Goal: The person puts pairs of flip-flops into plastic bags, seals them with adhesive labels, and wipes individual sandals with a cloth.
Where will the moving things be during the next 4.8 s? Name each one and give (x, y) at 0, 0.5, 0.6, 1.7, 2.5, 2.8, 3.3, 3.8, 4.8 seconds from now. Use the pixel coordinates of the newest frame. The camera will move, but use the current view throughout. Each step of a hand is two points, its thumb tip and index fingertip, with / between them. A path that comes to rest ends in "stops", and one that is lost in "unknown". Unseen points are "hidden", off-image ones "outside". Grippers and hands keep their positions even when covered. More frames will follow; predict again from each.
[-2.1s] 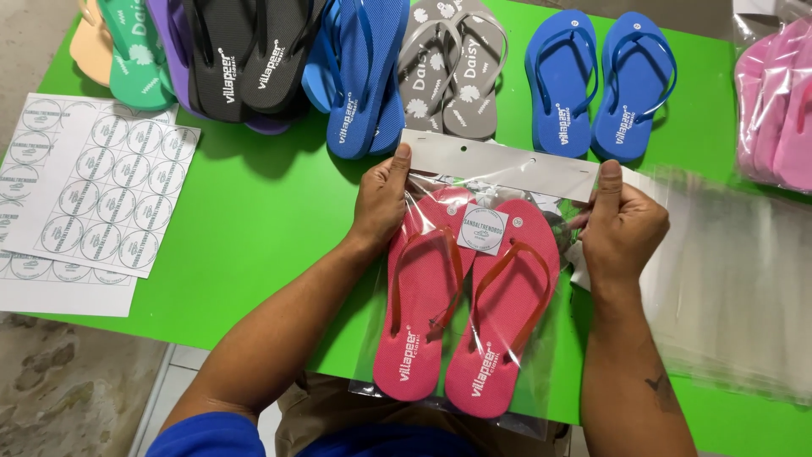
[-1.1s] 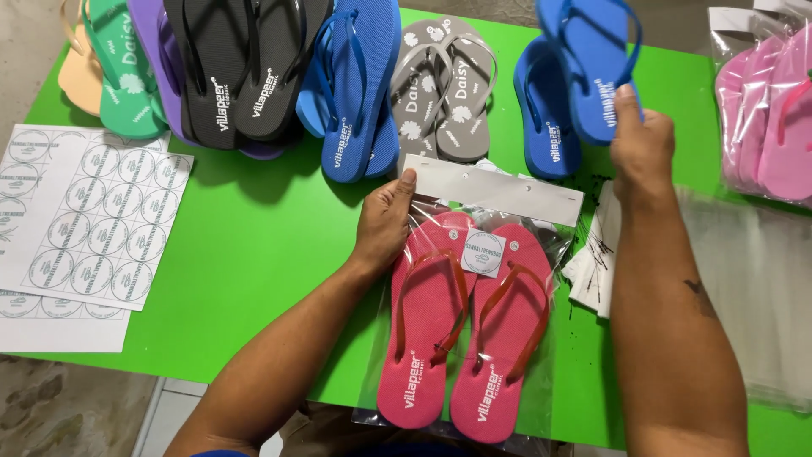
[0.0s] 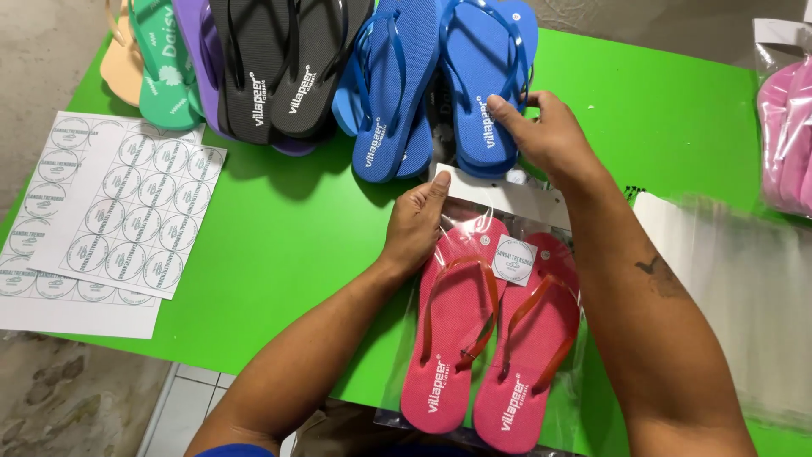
bagged pair of red flip-flops: (492, 317) (498, 333) (496, 306) (486, 270) (496, 235) (491, 220) (488, 217) (592, 178) (696, 96)
blue flip-flop (first pair, right foot): (483, 76) (487, 96) stops
left hand: (449, 167)/(468, 201) (474, 210)/(487, 220) (454, 187)/(470, 188) (422, 152)/(428, 174) (436, 157)/(450, 169) (420, 151)/(435, 159) (405, 162)/(425, 165) (419, 185)/(437, 159) (478, 192)/(479, 176)
right hand: (481, 97)/(508, 108) (503, 90)/(535, 104) (585, 71)/(600, 88) (582, 177)/(561, 198) (578, 193)/(534, 211) (571, 316)/(555, 289) (535, 329)/(537, 325) (603, 289)/(616, 254) (686, 124)/(776, 93)

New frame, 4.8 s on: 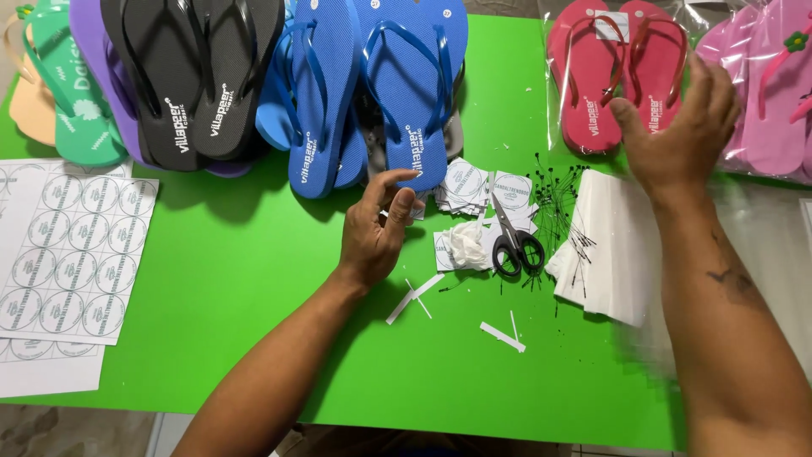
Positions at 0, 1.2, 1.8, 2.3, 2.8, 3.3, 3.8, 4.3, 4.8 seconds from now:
blue flip-flop (second pair, right foot): (322, 94) (322, 94) (322, 94) (322, 94) (314, 89) (355, 96) (539, 183) (522, 194) (511, 193)
blue flip-flop (second pair, left foot): (351, 142) (351, 142) (351, 142) (351, 142) (351, 142) (351, 142) (351, 142) (351, 142) (324, 116)
left hand: (408, 196)/(413, 177) (412, 197)/(414, 206) (312, 172)/(312, 171) (314, 169)/(294, 162) (325, 161)/(271, 158) (376, 204)/(303, 160) (493, 301)/(453, 207) (470, 269)/(438, 199) (362, 176)/(284, 146)
right hand: (616, 98)/(696, 57) (463, 248)/(474, 209) (493, 244)/(486, 258) (489, 244)/(485, 262) (484, 243)/(479, 259) (496, 243)/(481, 254) (522, 241)/(523, 226) (498, 260)/(511, 212) (522, 235)/(521, 214)

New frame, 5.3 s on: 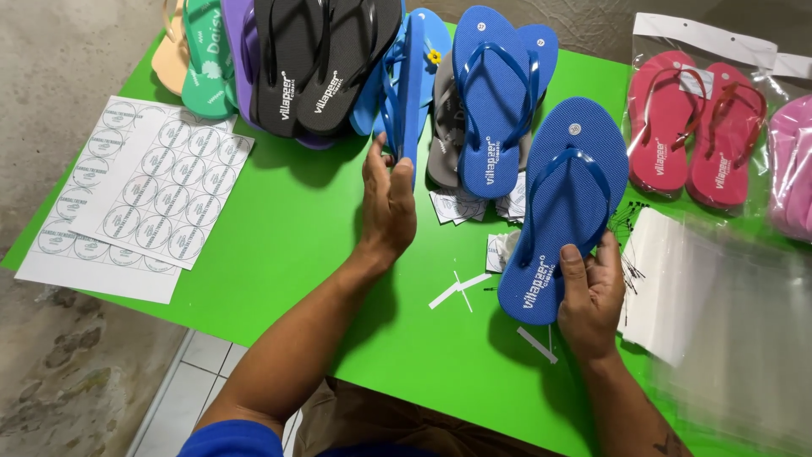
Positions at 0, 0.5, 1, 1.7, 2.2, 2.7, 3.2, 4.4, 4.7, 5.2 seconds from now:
blue flip-flop (second pair, right foot): (565, 209) (593, 206) (593, 206) (483, 93) (344, 76) (576, 203) (493, 250) (458, 233) (480, 254) (505, 277)
blue flip-flop (second pair, left foot): (405, 99) (535, 156) (540, 160) (419, 86) (420, 110) (420, 142) stops
crumpled white cloth: (506, 250) (506, 250) (506, 250) (506, 250) (506, 250) hidden hidden (527, 252) (534, 249) (576, 249)
left hand: (409, 162)/(382, 135) (510, 259)/(468, 157) (517, 264)/(473, 165) (459, 165)/(430, 152) (382, 133)/(372, 143) (512, 263)/(513, 247) (484, 212)/(493, 212) (466, 183)/(454, 193) (495, 203)/(479, 217) (521, 234)/(508, 239)
right hand: (571, 248)/(575, 221) (557, 250)/(581, 220) (557, 249)/(581, 220) (550, 259)/(579, 218) (540, 263)/(565, 225) (546, 269)/(554, 238) (486, 299)/(490, 282) (531, 250)/(552, 237) (525, 254)/(546, 251) (580, 246)/(581, 232)

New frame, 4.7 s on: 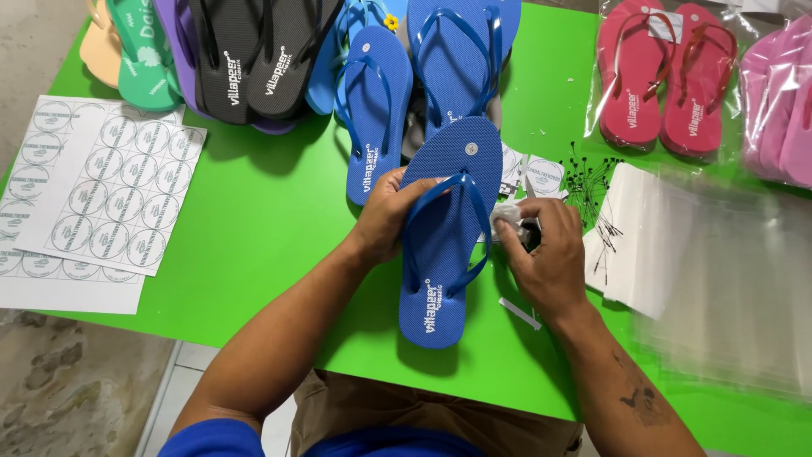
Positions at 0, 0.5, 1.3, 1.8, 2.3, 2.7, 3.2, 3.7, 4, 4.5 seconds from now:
blue flip-flop (second pair, right foot): (447, 228) (476, 249) (502, 241) (477, 222) (485, 236) (467, 219) (470, 228) (482, 254) (489, 258) (483, 253)
crumpled white cloth: (507, 217) (549, 213) (556, 232) (518, 258) (541, 246) (539, 232) (506, 245) (538, 228) (559, 223) (530, 219)
left hand: (457, 172)/(443, 189) (489, 203)/(477, 210) (523, 202)/(534, 215) (482, 146)/(506, 205) (507, 183)/(503, 216) (460, 145)/(487, 197) (444, 152)/(490, 182) (498, 179)/(527, 212) (514, 197)/(528, 221) (511, 200)/(524, 190)
right hand: (498, 223)/(519, 218) (550, 210)/(551, 195) (567, 207)/(542, 216) (529, 230)/(498, 246) (558, 222)/(519, 224) (545, 223)/(529, 207) (501, 248)/(500, 242) (533, 225)/(541, 213) (547, 218)/(561, 207) (538, 225)/(537, 213)

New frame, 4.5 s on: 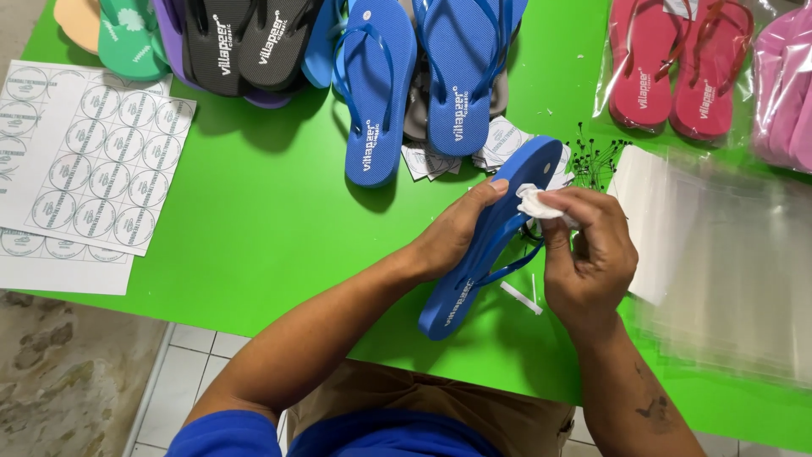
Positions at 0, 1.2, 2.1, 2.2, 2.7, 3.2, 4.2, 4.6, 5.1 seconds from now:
blue flip-flop (second pair, right foot): (490, 237) (500, 218) (480, 185) (476, 185) (496, 193) (506, 195) (515, 192) stops
crumpled white cloth: (539, 203) (519, 221) (477, 259) (473, 258) (485, 244) (598, 138) (611, 82) (502, 162) (570, 112)
left hand: (522, 182)/(533, 172) (505, 182)/(516, 162) (449, 151)/(456, 136) (438, 149)/(443, 135) (484, 145)/(509, 163) (527, 215)/(519, 195) (527, 225)/(518, 208) (526, 220)/(516, 202) (529, 226)/(521, 211)
right hand: (548, 210)/(548, 197) (529, 232)/(524, 208) (482, 248)/(495, 238) (478, 252)/(485, 233) (482, 247)/(482, 228) (585, 140)/(617, 120) (598, 81)/(624, 69) (497, 173)/(499, 151) (559, 117)/(582, 101)

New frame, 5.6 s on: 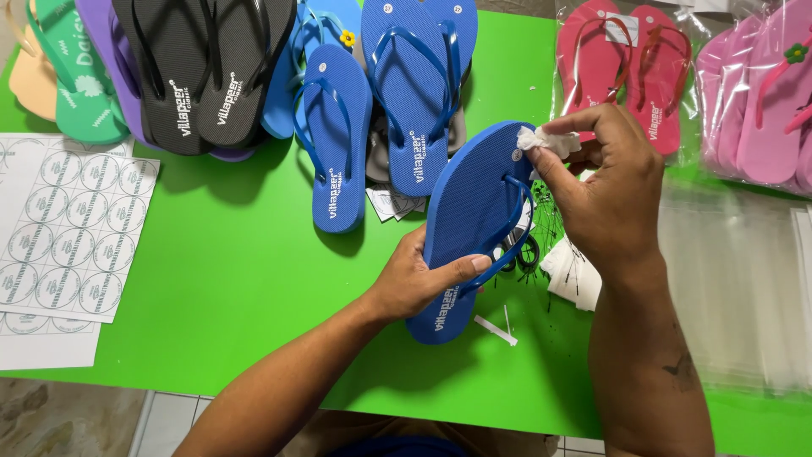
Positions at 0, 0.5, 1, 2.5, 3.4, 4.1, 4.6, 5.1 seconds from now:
blue flip-flop (second pair, right foot): (472, 231) (461, 224) (463, 228) (426, 197) (441, 204) (430, 194) (417, 194) (441, 212)
crumpled white cloth: (546, 142) (488, 186) (460, 206) (437, 207) (476, 161) (497, 163) (430, 195) (478, 152)
left hand: (484, 263)/(480, 249) (470, 254)/(474, 244) (475, 260)/(472, 258) (408, 193)/(431, 176) (476, 247)/(454, 196) (447, 220)/(454, 210) (422, 222)/(427, 199) (447, 248)/(465, 223)
right hand: (531, 145)/(552, 130) (485, 201)/(491, 166) (459, 213)/(457, 194) (428, 215)/(430, 193) (467, 170)/(490, 150) (489, 173)/(516, 151) (424, 202)/(424, 178) (473, 157)/(483, 138)

